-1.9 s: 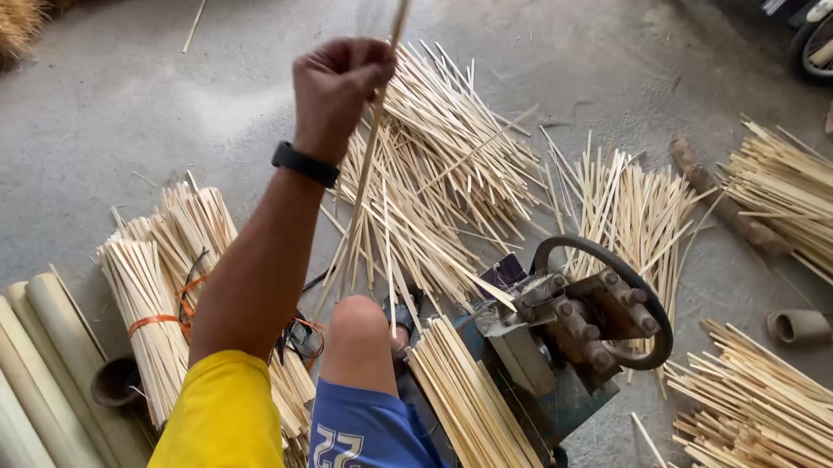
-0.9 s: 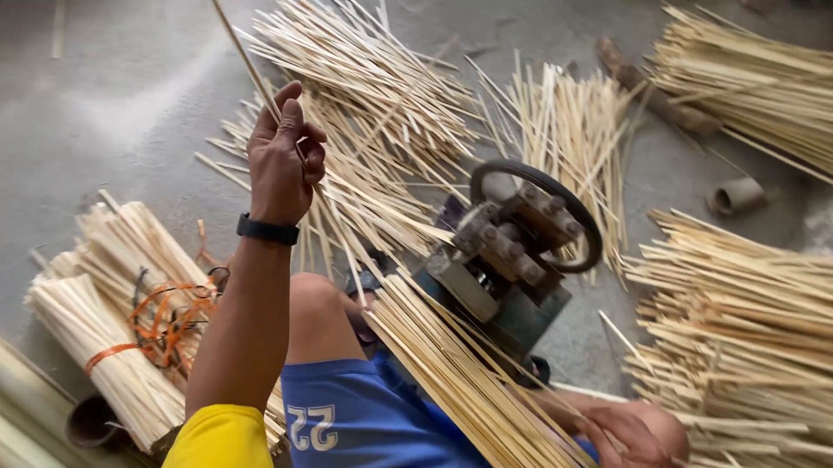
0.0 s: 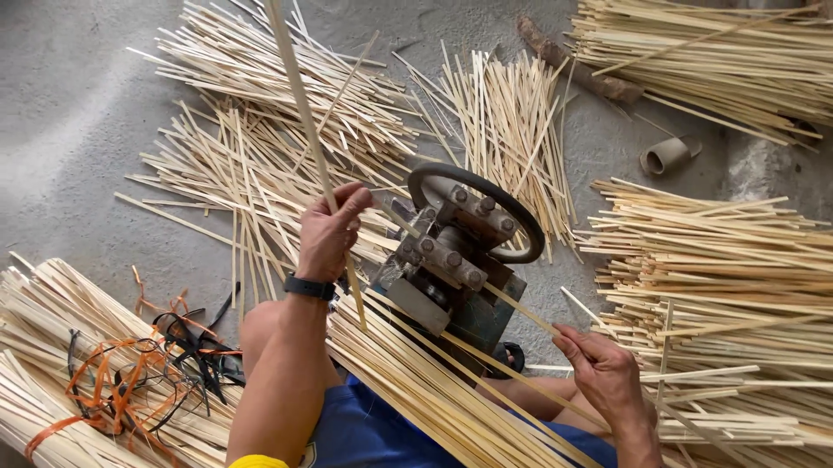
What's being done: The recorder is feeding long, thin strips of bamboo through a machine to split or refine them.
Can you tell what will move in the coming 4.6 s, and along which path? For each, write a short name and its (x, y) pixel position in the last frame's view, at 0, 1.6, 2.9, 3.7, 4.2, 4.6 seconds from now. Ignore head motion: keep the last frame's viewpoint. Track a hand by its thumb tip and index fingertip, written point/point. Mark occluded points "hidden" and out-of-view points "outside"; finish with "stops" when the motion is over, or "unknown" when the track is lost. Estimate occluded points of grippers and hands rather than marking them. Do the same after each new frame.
bunch of split bamboo strips: (306, 117) (254, 124) (168, 111) (209, 132) (391, 168) (428, 152)
thin bamboo strip: hidden hidden (247, 87) (440, 256) (483, 185) (514, 225)
left hand: (359, 193)/(363, 190) (293, 161)/(317, 163) (252, 177)/(286, 169) (281, 349)/(308, 349) (366, 352)/(387, 331) (366, 360)/(385, 355)

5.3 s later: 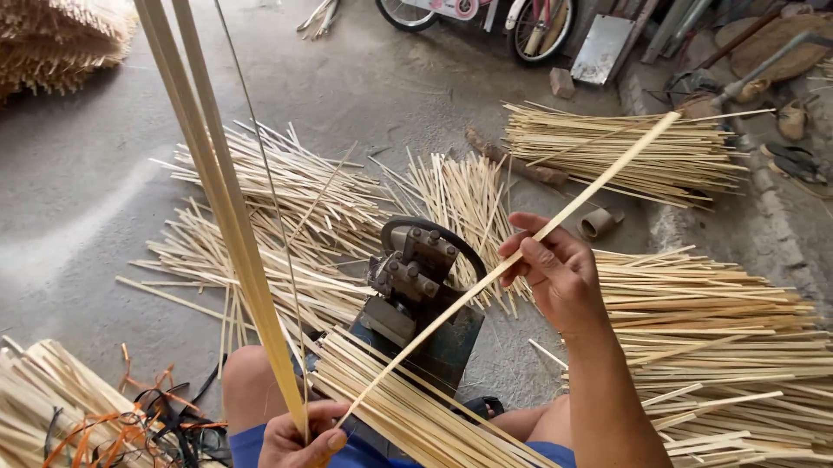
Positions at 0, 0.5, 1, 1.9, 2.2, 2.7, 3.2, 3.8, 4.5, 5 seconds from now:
bunch of split bamboo strips: (232, 214) (260, 249) (149, 251) (203, 242) (244, 228) (284, 216) (289, 206) (294, 218) (282, 203) (296, 206)
thin bamboo strip: (501, 269) (486, 289) hidden hidden hidden hidden hidden hidden hidden hidden
thin bamboo strip: hidden hidden hidden (459, 382) (515, 366) (474, 344) (381, 287) hidden hidden hidden
thin bamboo strip: hidden hidden hidden hidden hidden hidden hidden (558, 398) (520, 390) (516, 393)
left hand: (338, 435)/(340, 412) (335, 448)/(345, 425) (236, 319)/(255, 323) (240, 289)/(249, 277) (275, 278)/(283, 268) (325, 260)/(329, 257) (326, 239)/(338, 242) (321, 230)/(334, 234) (316, 225)/(328, 229) (324, 224)/(334, 229)
right hand: (535, 242)/(519, 223) (570, 205)/(566, 188) (542, 333)/(536, 318) (543, 424)/(540, 420) (629, 432)/(629, 426) (570, 403)/(575, 391) (531, 419)/(532, 407) (649, 449)/(648, 446) (616, 449)/(618, 441) (612, 450)/(615, 446)

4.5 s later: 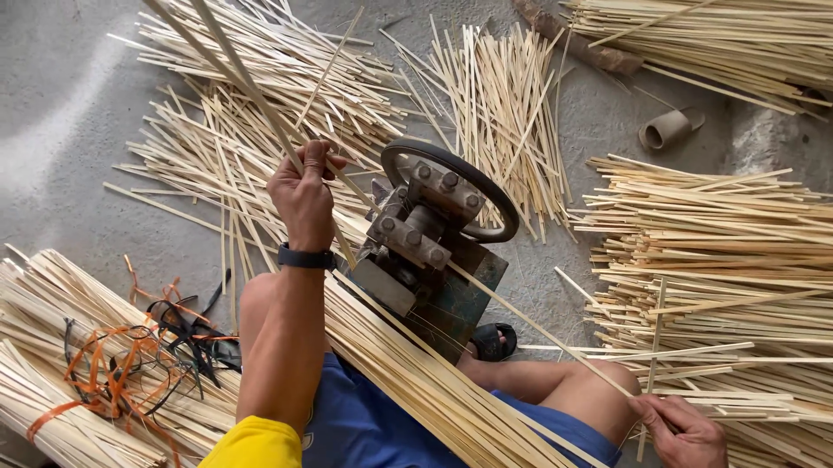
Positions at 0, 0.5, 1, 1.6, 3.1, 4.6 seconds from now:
bunch of split bamboo strips: (271, 110) (293, 112) (161, 122) (259, 151) (193, 131) (275, 127)
thin bamboo strip: (540, 331) (535, 332) (518, 333) (468, 271) hidden hidden
left hand: (315, 142)/(330, 147) (328, 138)/(341, 144) (234, 135)/(243, 138) (309, 176)/(312, 174) (239, 147)/(259, 159) (309, 142)/(330, 153)
right hand: (635, 404)/(639, 396) (630, 402)/(633, 397) (616, 403)/(621, 397) (572, 348)/(573, 340) unknown

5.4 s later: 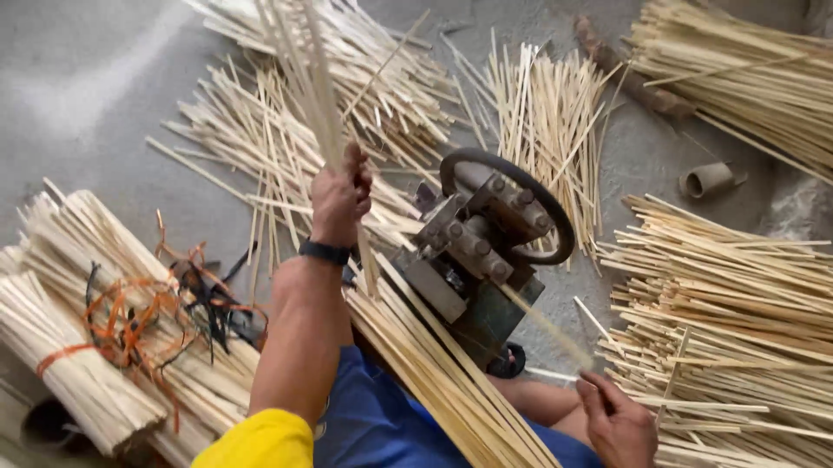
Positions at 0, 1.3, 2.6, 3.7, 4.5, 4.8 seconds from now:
bunch of split bamboo strips: (323, 117) (347, 130) (338, 125) (341, 117) (353, 125) (373, 125)
thin bamboo strip: hidden hidden hidden (507, 356) (529, 297) (515, 280)
left hand: (351, 149)/(359, 165) (387, 158)/(391, 165) (357, 143)/(377, 150) (377, 146)/(391, 158) (395, 163)/(402, 167) (404, 164)/(417, 173)
right hand: (578, 391)/(583, 377) (619, 393)/(622, 385) (691, 446)/(686, 439) (589, 421)/(593, 416) (611, 380)/(617, 376) (599, 381)/(604, 371)

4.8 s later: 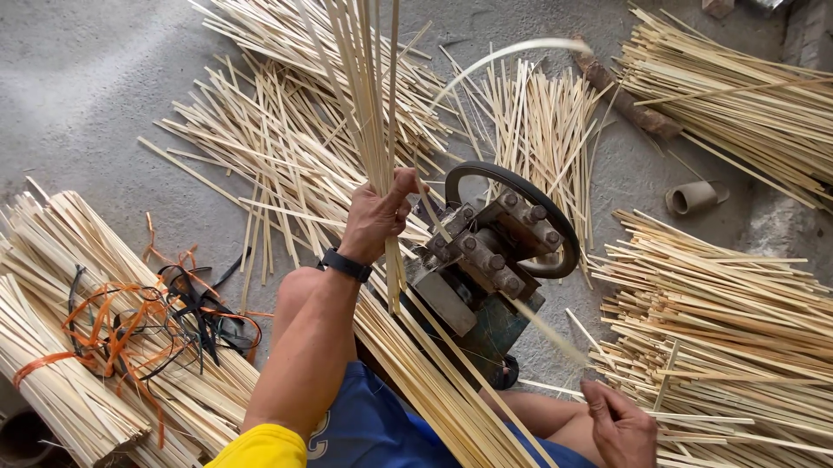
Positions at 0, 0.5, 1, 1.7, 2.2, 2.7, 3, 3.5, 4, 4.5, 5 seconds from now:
bunch of split bamboo strips: (374, 137) (312, 123) (338, 126) (374, 135) (305, 119) (326, 127) (353, 131) (359, 130) (305, 121) (350, 133) (351, 130)
thin bamboo strip: hidden (487, 362) (571, 368) (458, 249) hidden hidden hidden hidden hidden hidden hidden
thin bamboo strip: hidden hidden hidden hidden hidden (554, 357) (506, 306) (430, 221) hidden hidden hidden
thin bamboo strip: hidden hidden hidden hidden hidden hidden hidden (462, 355) (587, 369) (546, 347) (565, 336)
left hand: (404, 177)/(415, 186) (349, 151)/(369, 164) (372, 161)/(377, 173) (399, 171)/(413, 183) (338, 148)/(363, 160) (367, 158)/(371, 166) (392, 173)/(398, 183) (389, 162)/(404, 171) (333, 148)/(354, 156) (390, 168)/(393, 172) (391, 169)/(395, 175)
right hand: (581, 392)/(585, 382) (578, 443)/(577, 434) (651, 443)/(652, 442) (555, 410)/(556, 400) unknown

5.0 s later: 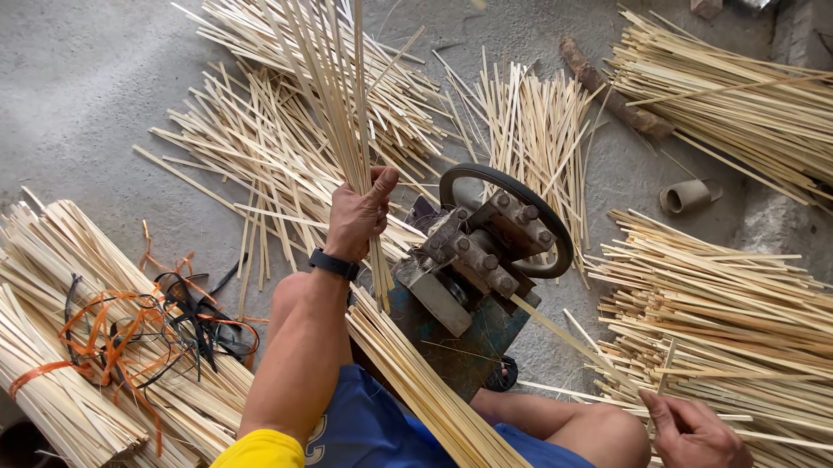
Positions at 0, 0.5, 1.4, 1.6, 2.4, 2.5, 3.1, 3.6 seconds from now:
bunch of split bamboo strips: (349, 137) (350, 135) (349, 138) (353, 141) (353, 138) (355, 134) (337, 126) (278, 107)
stack of flat bamboo strips: (432, 387) (432, 387) (479, 383) stops
thin bamboo strip: (566, 338) (525, 306) hidden hidden hidden hidden hidden hidden
thin bamboo strip: hidden hidden hidden hidden (525, 326) (514, 312) (457, 225) (384, 111)
left hand: (389, 174)/(393, 180) (394, 174)/(397, 181) (393, 170)/(397, 177) (394, 169)/(397, 176) (396, 175)/(398, 178) (396, 176)/(400, 176) (403, 194)/(382, 194) (351, 158)/(357, 154)
right hand: (643, 401)/(655, 398) (588, 377)/(598, 364) (536, 437)/(546, 420) (554, 427)/(561, 420) (593, 394)/(600, 382) (585, 388)/(592, 373) (558, 391)/(559, 380) (568, 395)/(574, 378)

